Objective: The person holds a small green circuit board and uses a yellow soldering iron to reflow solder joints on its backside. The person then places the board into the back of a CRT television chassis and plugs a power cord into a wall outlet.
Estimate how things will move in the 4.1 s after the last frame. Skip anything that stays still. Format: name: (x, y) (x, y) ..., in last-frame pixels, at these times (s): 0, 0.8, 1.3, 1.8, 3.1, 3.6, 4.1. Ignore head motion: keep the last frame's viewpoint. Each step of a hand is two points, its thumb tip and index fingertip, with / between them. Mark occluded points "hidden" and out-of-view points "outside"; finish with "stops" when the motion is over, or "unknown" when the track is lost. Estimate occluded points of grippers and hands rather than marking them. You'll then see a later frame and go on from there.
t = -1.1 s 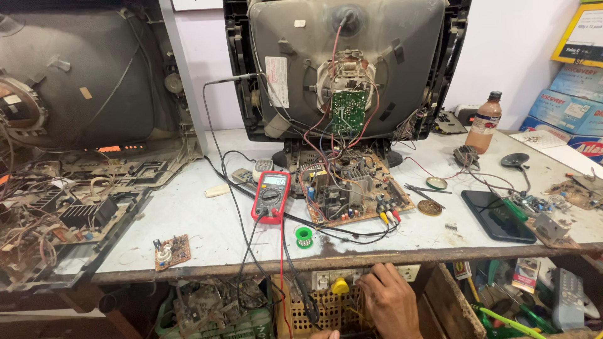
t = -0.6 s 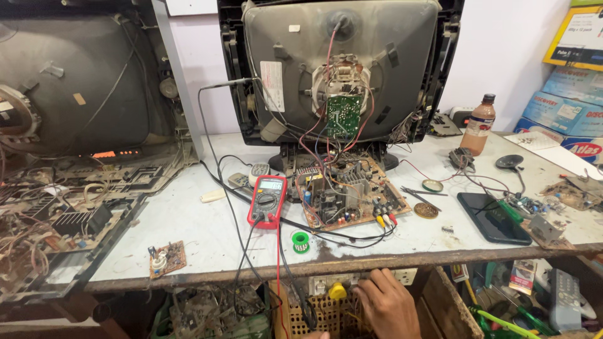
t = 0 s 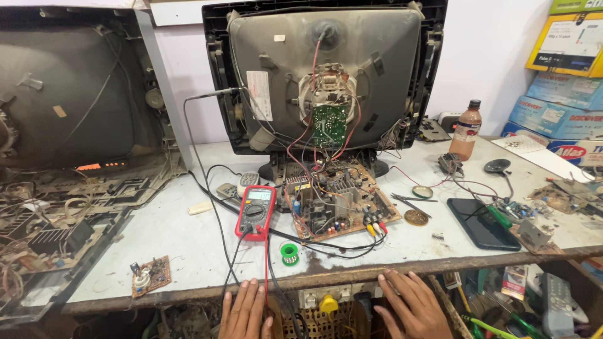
left hand: (270, 311)/(262, 285) (272, 308)/(262, 282) (269, 280)/(265, 275) (282, 287)/(268, 259) (256, 274)/(261, 269) stops
right hand: (381, 307)/(383, 278) (379, 317)/(384, 281) (385, 292)/(380, 275) (372, 279)/(372, 253) (360, 261)/(368, 262) (356, 264)/(368, 262) (362, 261)/(368, 261)

